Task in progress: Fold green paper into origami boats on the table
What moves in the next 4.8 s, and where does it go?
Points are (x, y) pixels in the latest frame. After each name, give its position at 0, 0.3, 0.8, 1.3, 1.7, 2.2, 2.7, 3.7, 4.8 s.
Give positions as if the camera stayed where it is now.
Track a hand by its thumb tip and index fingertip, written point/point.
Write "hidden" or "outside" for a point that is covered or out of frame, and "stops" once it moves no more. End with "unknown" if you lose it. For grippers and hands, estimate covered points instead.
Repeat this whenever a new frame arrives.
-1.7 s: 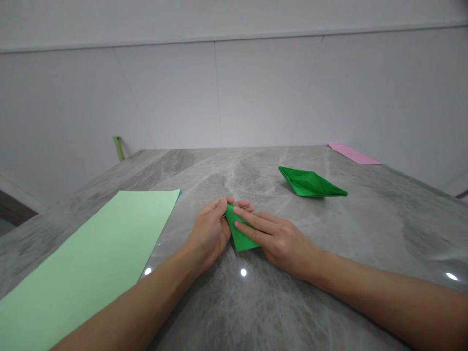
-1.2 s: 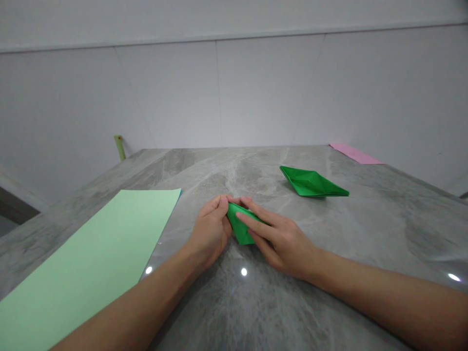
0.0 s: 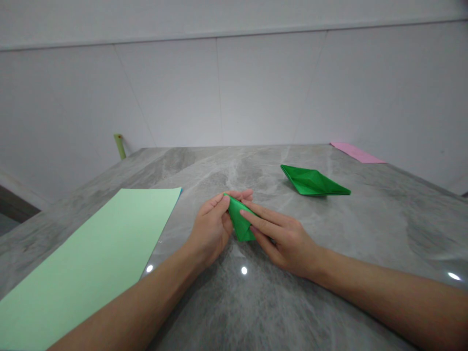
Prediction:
green folded paper triangle: (244, 219) (244, 216) (244, 216) (244, 217) (244, 218) (246, 219) (251, 249) (248, 264) (251, 262)
left hand: (234, 195)/(240, 198) (234, 195)/(243, 196) (238, 196)/(243, 202) (239, 197)/(239, 208) (242, 200)/(243, 208) (241, 201)/(242, 210) (249, 214)/(248, 218) (255, 222)/(247, 240) (255, 223)/(243, 240)
right hand: (256, 230)/(238, 210) (258, 228)/(241, 210) (260, 228)/(242, 209) (260, 228)/(242, 209) (259, 229)/(243, 209) (258, 229)/(237, 216) (253, 215)/(255, 229) (255, 217)/(265, 233) (252, 221)/(266, 236)

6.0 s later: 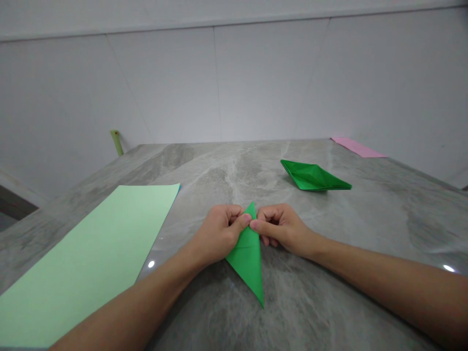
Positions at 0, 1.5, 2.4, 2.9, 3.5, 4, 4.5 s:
green folded paper triangle: (249, 253) (251, 246) (250, 247) (245, 238) (245, 248) (245, 246) (241, 234)
left hand: (255, 218)/(239, 235) (251, 212)/(242, 229) (256, 212)/(243, 226) (247, 207)/(236, 224) (249, 216)/(238, 232) (255, 219)/(245, 233) (246, 209)/(234, 223)
right hand: (249, 225)/(266, 240) (251, 228)/(269, 257) (250, 239)/(271, 262) (249, 236)/(267, 254) (252, 260)/(276, 266) (248, 248)/(276, 262) (245, 239)/(274, 253)

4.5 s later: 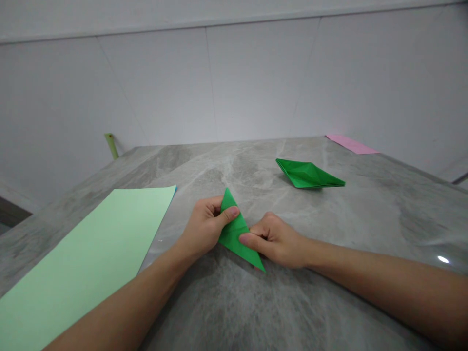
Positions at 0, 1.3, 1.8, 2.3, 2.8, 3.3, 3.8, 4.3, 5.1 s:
green folded paper triangle: (236, 234) (219, 212) (242, 227) (247, 250) (239, 225) (240, 223) (239, 200) stops
left hand: (241, 210)/(229, 223) (209, 182)/(205, 206) (251, 212)/(243, 223) (261, 238)/(253, 251) (241, 200)/(240, 214) (238, 202)/(237, 215) (236, 199)/(234, 200) (250, 206)/(251, 229) (183, 179)/(210, 186)
right hand: (240, 240)/(270, 252) (246, 231)/(265, 258) (244, 222)/(256, 246) (253, 219)/(271, 242) (245, 227)/(255, 244) (256, 210)/(264, 226) (259, 205)/(261, 222) (246, 218)/(250, 244) (251, 215)/(261, 244)

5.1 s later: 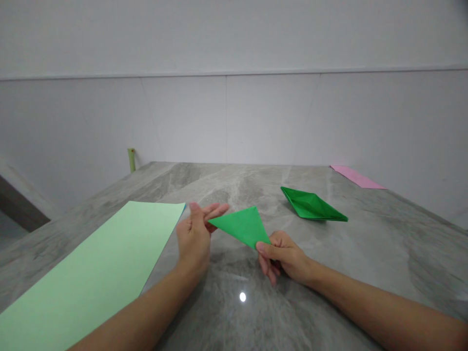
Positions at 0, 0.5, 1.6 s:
green folded paper triangle: (245, 225) (247, 220) (247, 216)
left hand: (198, 201)/(220, 208) (256, 233)/(258, 269) (235, 215)/(242, 229)

